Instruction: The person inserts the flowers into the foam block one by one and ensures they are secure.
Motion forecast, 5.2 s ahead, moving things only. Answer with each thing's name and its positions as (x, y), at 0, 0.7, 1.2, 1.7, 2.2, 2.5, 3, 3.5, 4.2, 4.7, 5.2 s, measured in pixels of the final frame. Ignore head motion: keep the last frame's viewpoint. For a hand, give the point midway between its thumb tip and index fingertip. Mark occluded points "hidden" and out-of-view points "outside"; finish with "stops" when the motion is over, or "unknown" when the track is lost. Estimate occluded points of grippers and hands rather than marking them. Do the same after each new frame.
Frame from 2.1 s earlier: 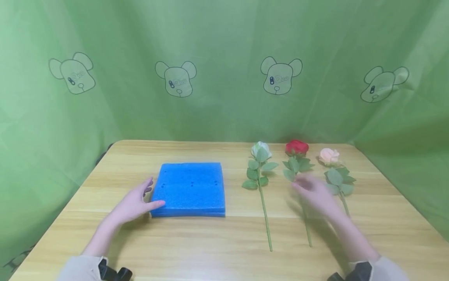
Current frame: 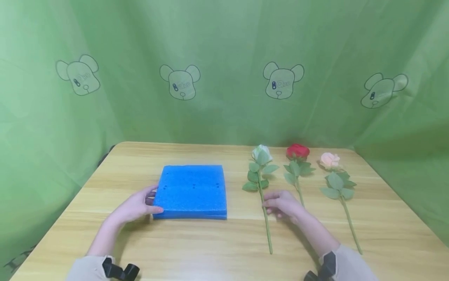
pale green-white rose: (260, 180) (266, 173) (268, 156) (261, 141) (251, 128) (240, 121) (211, 113) (188, 110) (167, 116) (164, 123) (164, 125)
right hand: (273, 200) (272, 195) (272, 183) (267, 176) (256, 173) (245, 168) (217, 161) (197, 154) (178, 157) (176, 159) (176, 160)

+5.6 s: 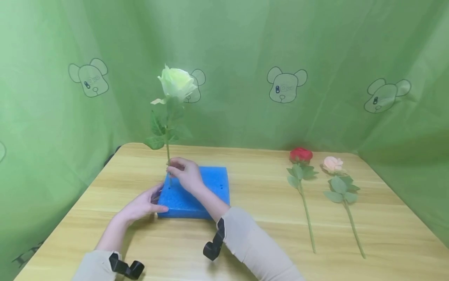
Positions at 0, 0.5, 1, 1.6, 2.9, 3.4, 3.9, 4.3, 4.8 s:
right hand: (180, 164) (180, 169) (180, 170) (181, 170) (228, 174) (257, 186) (289, 191) (310, 192) (322, 190)

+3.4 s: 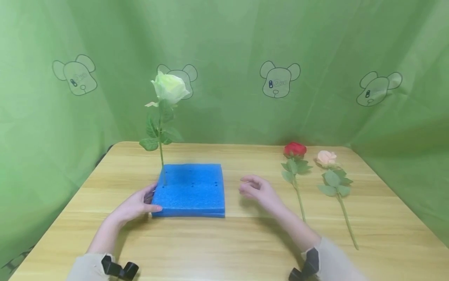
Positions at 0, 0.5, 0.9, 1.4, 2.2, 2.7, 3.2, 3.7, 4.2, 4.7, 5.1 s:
red rose: (295, 178) (295, 178) (295, 178) (295, 178) (295, 178) (294, 180) (291, 179) (287, 172) (280, 165) (273, 155) (261, 144)
right hand: (252, 182) (284, 186) (304, 187) (316, 184) (309, 190) (308, 192) (305, 193) (301, 191) (292, 183) (284, 174) (272, 167)

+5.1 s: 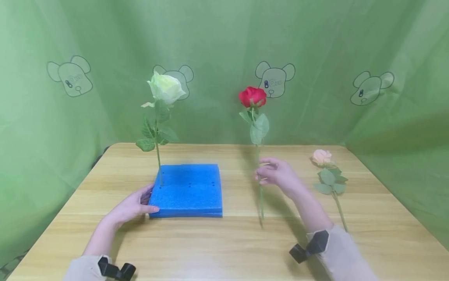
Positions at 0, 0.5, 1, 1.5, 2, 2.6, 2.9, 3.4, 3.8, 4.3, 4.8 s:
red rose: (257, 144) (243, 130) (225, 117) (204, 113) (194, 116) (191, 123) (191, 126) (193, 131) (191, 133) (191, 135) (194, 133)
right hand: (268, 166) (252, 161) (230, 152) (211, 149) (203, 149) (200, 153) (201, 155) (201, 159) stops

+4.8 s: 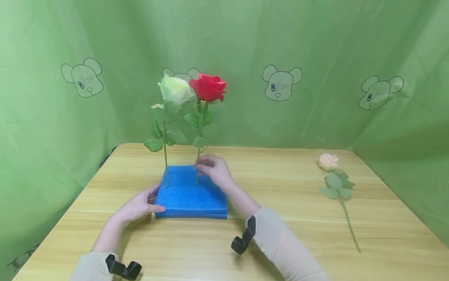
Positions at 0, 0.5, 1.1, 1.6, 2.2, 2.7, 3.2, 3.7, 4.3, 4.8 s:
right hand: (208, 164) (212, 163) (240, 168) (279, 171) (325, 178) (352, 185) (358, 196) (354, 202) unknown

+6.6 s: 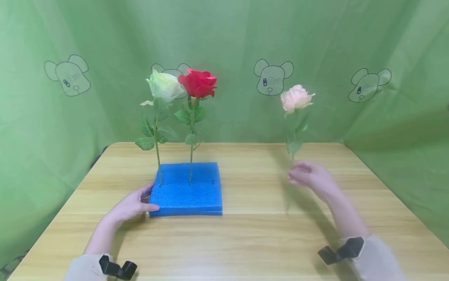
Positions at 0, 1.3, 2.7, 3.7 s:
pale pink rose: (293, 146) (242, 125) (220, 131) (221, 134)
right hand: (300, 168) (243, 156) (226, 158) (226, 163)

